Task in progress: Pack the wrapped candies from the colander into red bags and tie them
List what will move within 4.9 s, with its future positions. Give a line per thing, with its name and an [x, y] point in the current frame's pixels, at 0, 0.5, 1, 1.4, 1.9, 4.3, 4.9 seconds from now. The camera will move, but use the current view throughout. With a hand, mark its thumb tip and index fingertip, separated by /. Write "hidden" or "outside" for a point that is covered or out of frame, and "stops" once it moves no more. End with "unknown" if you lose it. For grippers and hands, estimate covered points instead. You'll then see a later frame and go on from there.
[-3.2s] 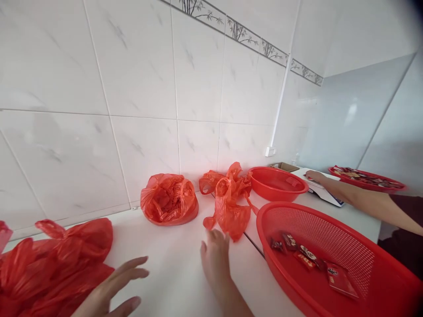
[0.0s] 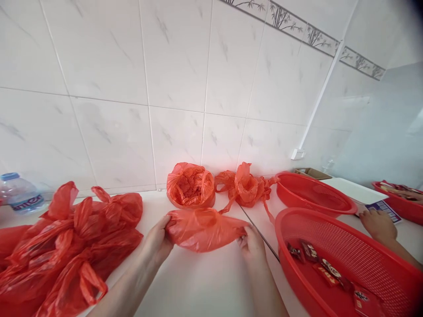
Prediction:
red plastic bag: [205, 230] [203, 262] [198, 260] [203, 263] [215, 263] [209, 291] [213, 265]
left hand: [175, 218]/[177, 217] [202, 253]/[209, 232] [186, 232]/[193, 231] [184, 237]/[188, 233] [184, 249]/[186, 242] [187, 292]/[196, 264] [194, 299]/[197, 293]
right hand: [263, 210]/[261, 205] [240, 218]/[237, 223] [232, 223]/[235, 219] [199, 269]/[193, 256] unknown

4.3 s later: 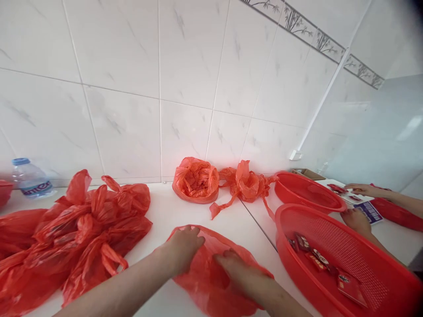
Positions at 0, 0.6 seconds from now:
red plastic bag: [215, 271] [218, 249]
left hand: [197, 270]/[204, 248] [204, 276]/[206, 271]
right hand: [223, 257]/[219, 262] [231, 222]/[228, 228]

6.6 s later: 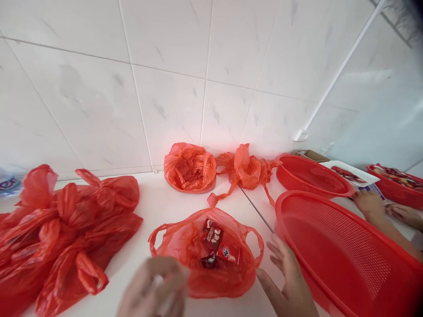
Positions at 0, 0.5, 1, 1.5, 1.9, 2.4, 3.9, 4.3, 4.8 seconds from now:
red plastic bag: [206, 255] [210, 242] [206, 222] [201, 231] [206, 236] [210, 223] [224, 226] [170, 234] [93, 203]
bunch of wrapped candies: [217, 244] [213, 237] hidden hidden hidden hidden hidden hidden hidden
right hand: [261, 262]/[272, 236] [257, 194]/[257, 198] [260, 167]/[251, 167] [215, 191]/[206, 207] [201, 198]/[197, 195] [225, 186]/[218, 204] [229, 196]/[228, 200] [228, 197]/[227, 198] [227, 197]/[225, 197]

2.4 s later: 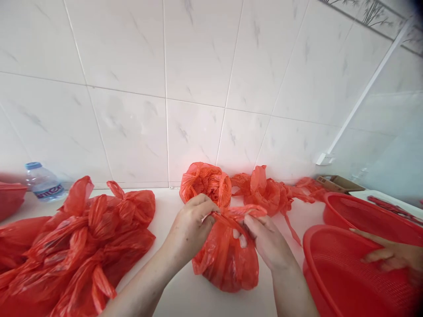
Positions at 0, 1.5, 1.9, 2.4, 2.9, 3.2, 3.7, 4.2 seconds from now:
red plastic bag: [226, 254] [239, 256] [184, 256] [116, 213] [131, 205] stops
red plastic bag: [266, 192] [266, 192] [266, 192] [266, 192] [266, 192] [266, 192] [276, 193] [235, 245]
thin red plastic strip: hidden hidden [236, 229] [235, 229] hidden hidden hidden [252, 216]
left hand: [214, 214]/[222, 223] [229, 303]/[232, 238] [162, 254]/[183, 243] [121, 218]/[115, 207] [172, 225]/[177, 215] [246, 234]/[257, 226] [266, 199]/[261, 187] [192, 287]/[204, 268]
right hand: [244, 213]/[236, 233] [245, 222]/[244, 226] [244, 223]/[242, 224] [243, 222]/[240, 223] unknown

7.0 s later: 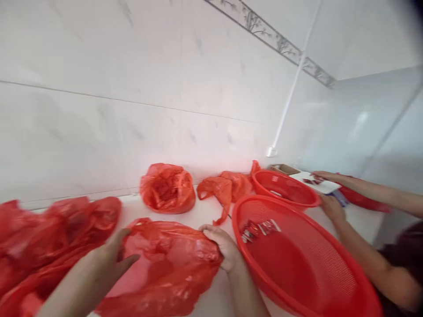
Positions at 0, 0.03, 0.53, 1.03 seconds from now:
red plastic bag: [165, 269] [165, 270] [153, 282] [172, 274]

